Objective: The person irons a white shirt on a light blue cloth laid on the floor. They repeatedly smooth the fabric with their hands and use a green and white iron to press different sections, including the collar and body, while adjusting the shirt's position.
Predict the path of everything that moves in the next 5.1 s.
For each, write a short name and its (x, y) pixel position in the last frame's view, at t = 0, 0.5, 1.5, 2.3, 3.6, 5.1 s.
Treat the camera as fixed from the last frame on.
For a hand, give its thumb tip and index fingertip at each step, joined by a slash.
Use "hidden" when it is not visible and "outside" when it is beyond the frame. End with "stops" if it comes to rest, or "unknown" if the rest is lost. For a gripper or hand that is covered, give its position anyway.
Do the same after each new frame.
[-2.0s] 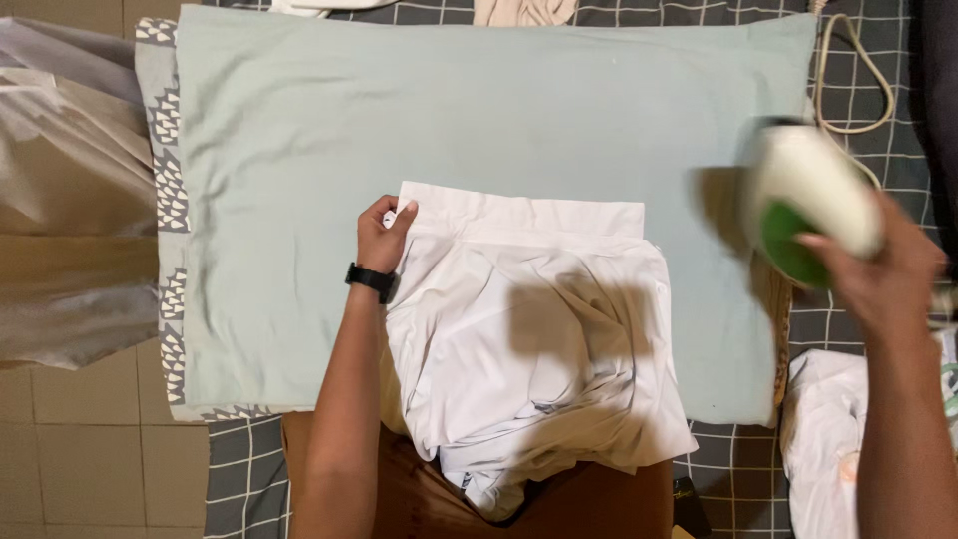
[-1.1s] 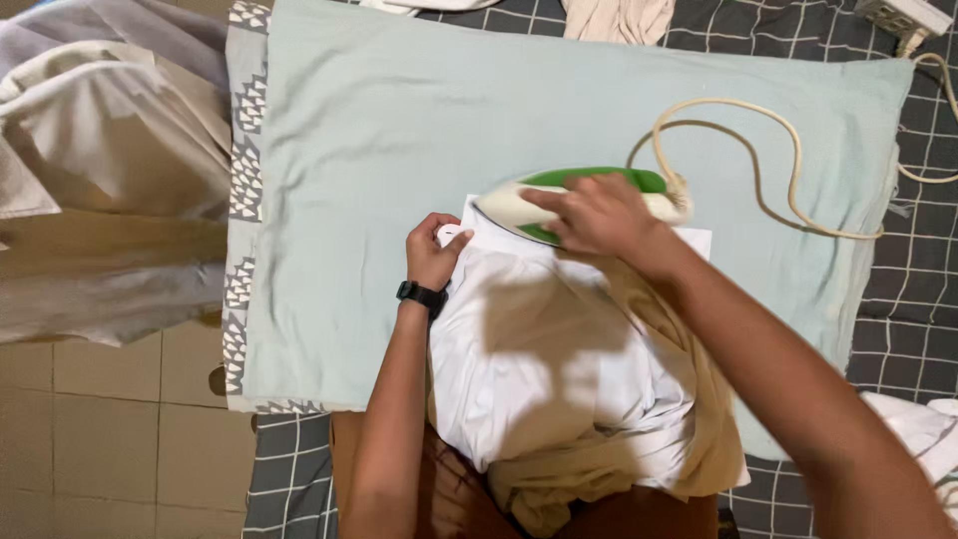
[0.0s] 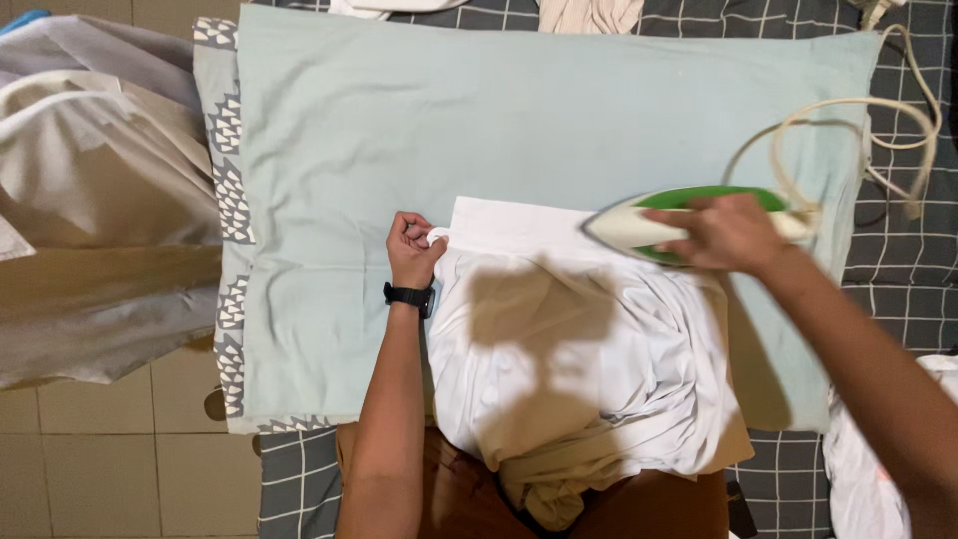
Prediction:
green and white iron: (695, 226) (631, 227) (684, 232) (822, 230) (805, 165) (644, 216)
left hand: (446, 238)/(426, 225) (437, 237)/(418, 224) (448, 263)/(425, 232) (464, 260)/(457, 218) (675, 227)/(692, 212) (454, 250)/(442, 253)
right hand: (658, 253)/(642, 212) (598, 250)/(577, 211) (651, 271)/(628, 234) (787, 258)/(776, 201) (821, 189)/(854, 137) (623, 245)/(595, 214)

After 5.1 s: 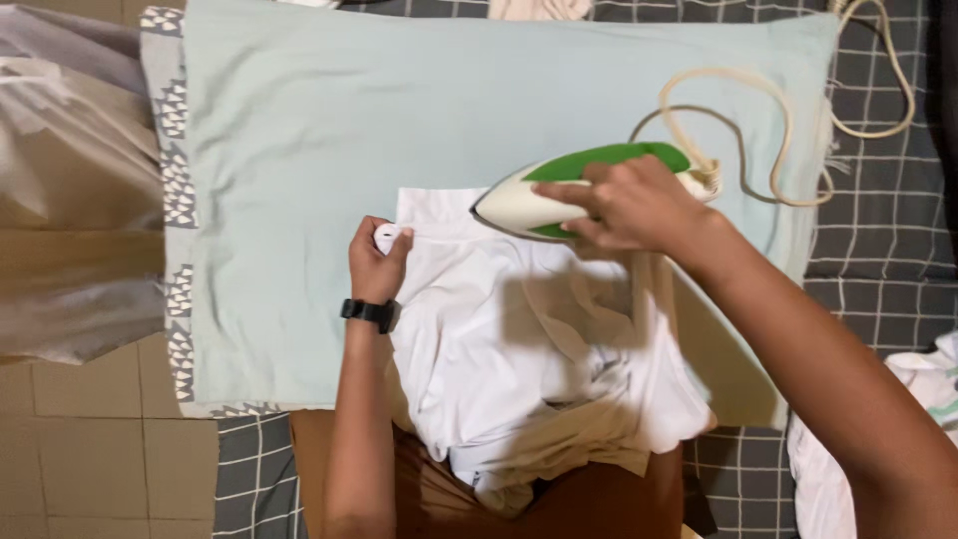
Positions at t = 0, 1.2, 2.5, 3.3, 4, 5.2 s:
green and white iron: (593, 192) (504, 193) (481, 190) (593, 155) (519, 165) (588, 194)
white collared shirt: (539, 337) (553, 320) (556, 327) (541, 338) (562, 327) (550, 332)
left hand: (410, 230)/(398, 234) (399, 247)/(385, 243) (406, 259)/(399, 252) (408, 224)/(405, 232) (418, 243)/(419, 240) (408, 249)/(401, 235)
right hand: (571, 222)/(543, 190) (495, 233)/(459, 196) (458, 229)/(430, 191) (571, 197)/(541, 163) (491, 210)/(458, 181) (564, 229)/(536, 193)

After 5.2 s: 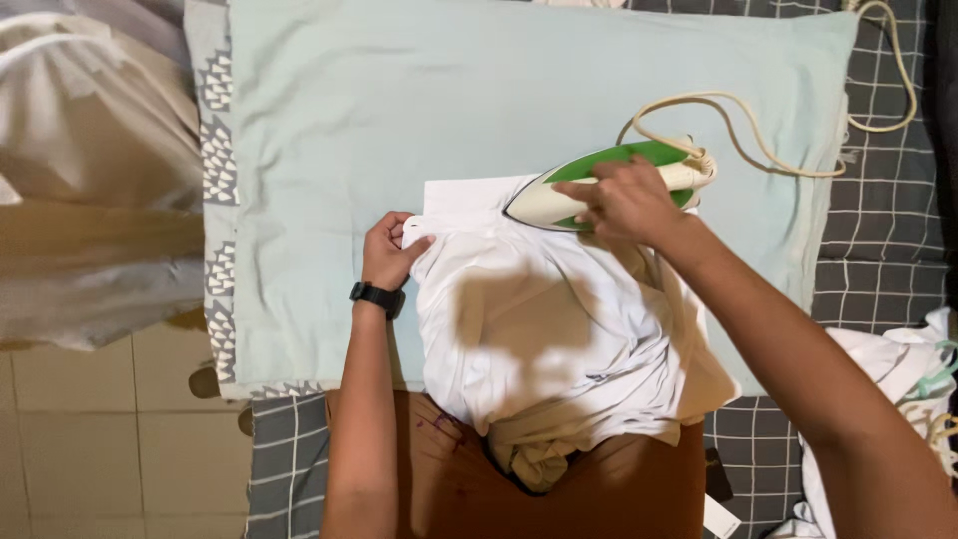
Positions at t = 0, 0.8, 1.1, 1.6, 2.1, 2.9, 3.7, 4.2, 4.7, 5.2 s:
green and white iron: (611, 187) (556, 187) (528, 190) (664, 175) (535, 187) (575, 167) (484, 179) (804, 164) (851, 231) (822, 192)
white collared shirt: (564, 322) (572, 310) (583, 307) (579, 318) (552, 307) (549, 316) (561, 309) (556, 307) (572, 318) (574, 310)
left hand: (425, 237)/(418, 222) (408, 246)/(383, 227) (421, 240)/(391, 231) (415, 243)/(384, 230) (399, 243)/(366, 232) (394, 242)/(362, 230) (393, 247)/(359, 236) (392, 232)/(365, 216) (488, 229)/(483, 224) (468, 234)/(477, 238)
right hand: (586, 221)/(560, 185) (538, 233)/(504, 195) (506, 234)/(477, 194) (635, 219)/(613, 178) (514, 224)/(483, 194) (545, 198)/(521, 167) (445, 209)/(418, 187) (755, 176)/(764, 123) (816, 250)/(855, 232) (784, 222)/(847, 210)

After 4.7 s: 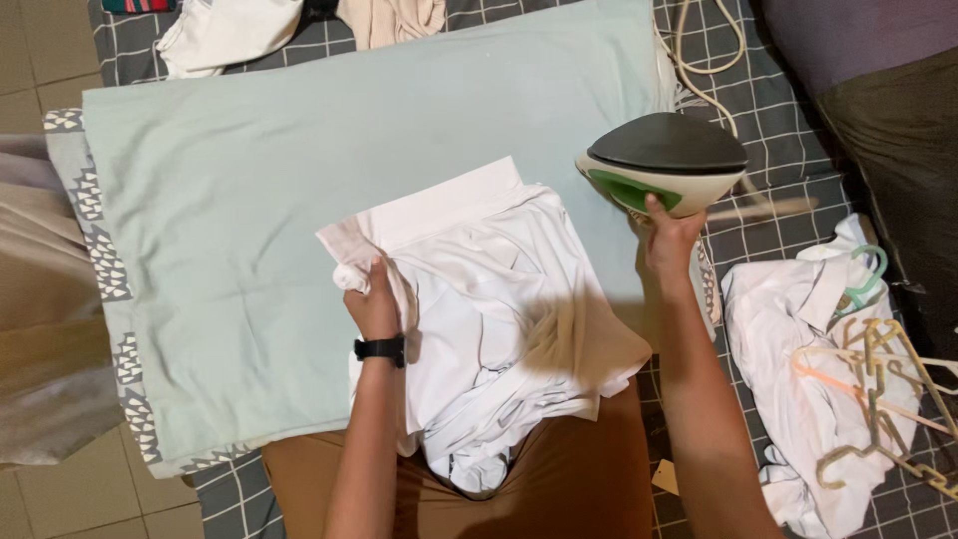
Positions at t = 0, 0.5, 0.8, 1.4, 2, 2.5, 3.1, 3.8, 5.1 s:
green and white iron: (663, 165) (630, 141) (630, 144) (629, 112) (629, 112) (629, 112) (629, 112) (629, 112) (394, 197)
white collared shirt: (482, 317) (480, 309) (484, 312) (511, 312) (538, 390) outside (437, 310) (437, 300) (459, 314)
left hand: (376, 261)/(376, 258) (359, 270)/(371, 272) (365, 279)/(388, 295) (395, 348)/(408, 315) (479, 381)/(487, 349) outside (291, 237)/(290, 243) (295, 230)/(285, 229) (314, 263)/(305, 264)
right hand: (650, 190)/(680, 165) (617, 176)/(669, 149) (617, 171)/(692, 140) (473, 311)/(488, 290) (624, 396)/(621, 358) (777, 513)/(759, 476) (542, 167)/(544, 169) (606, 169)/(652, 158) (400, 231)/(348, 204)

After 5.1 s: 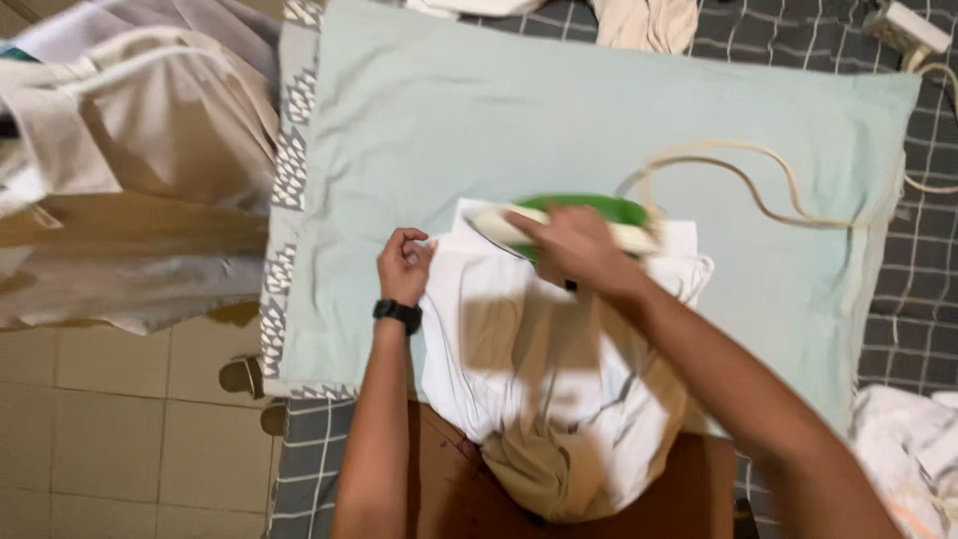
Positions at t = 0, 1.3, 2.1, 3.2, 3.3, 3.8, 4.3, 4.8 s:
green and white iron: (566, 229) (701, 251) (723, 246) (520, 218) (511, 215) (519, 232) (685, 259) (538, 229)
white collared shirt: (557, 352) (538, 357) (531, 356) (565, 356) (565, 355) (559, 354) (543, 358) (534, 354)
left hand: (432, 242)/(422, 240) (469, 221)/(449, 206) (448, 219)/(426, 224) (417, 245)/(419, 247) (416, 245)/(417, 248) (417, 245)/(416, 247) (401, 253)/(402, 254) (388, 252)/(390, 251)
right hand: (544, 256)/(506, 210) (676, 274)/(641, 241) (681, 272)/(660, 226) (490, 243)/(466, 214) (478, 246)/(454, 215) (479, 257)/(456, 227) (643, 262)/(632, 222) (497, 243)/(480, 206)

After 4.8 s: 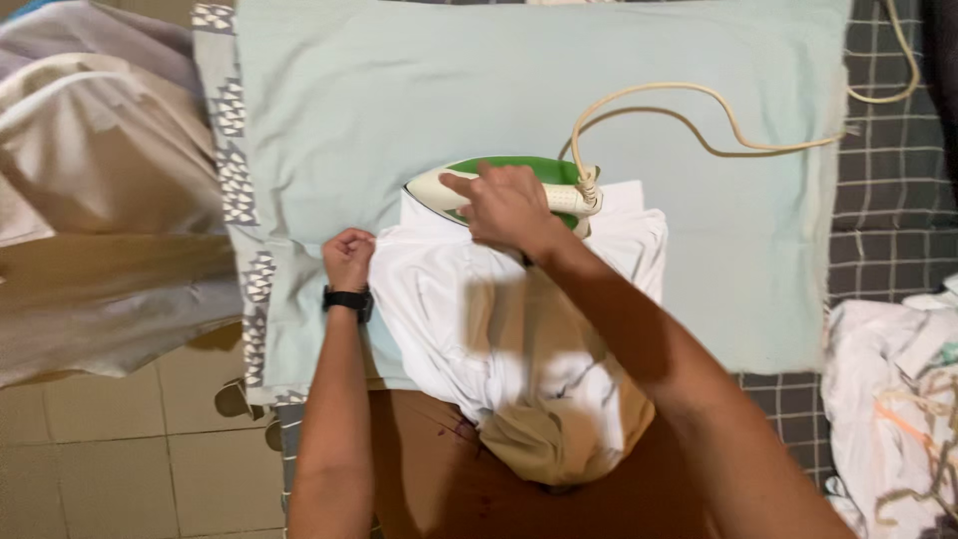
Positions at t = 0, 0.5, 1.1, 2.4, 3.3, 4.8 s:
green and white iron: (504, 195) (648, 198) (608, 212) (518, 202) (534, 198) (492, 195)
white collared shirt: (524, 322) (525, 336) (518, 342) (534, 326) (548, 324) (545, 326)
left hand: (370, 244)/(372, 242) (372, 248)/(374, 248) (372, 245)/(374, 245) (411, 235)/(404, 227) (401, 237)/(386, 228) (390, 247)/(391, 242)
right hand: (469, 215)/(448, 182) (610, 239)/(590, 198) (578, 244)/(552, 207) (485, 230)/(458, 200) (496, 232)/(473, 203) (453, 213)/(427, 184)

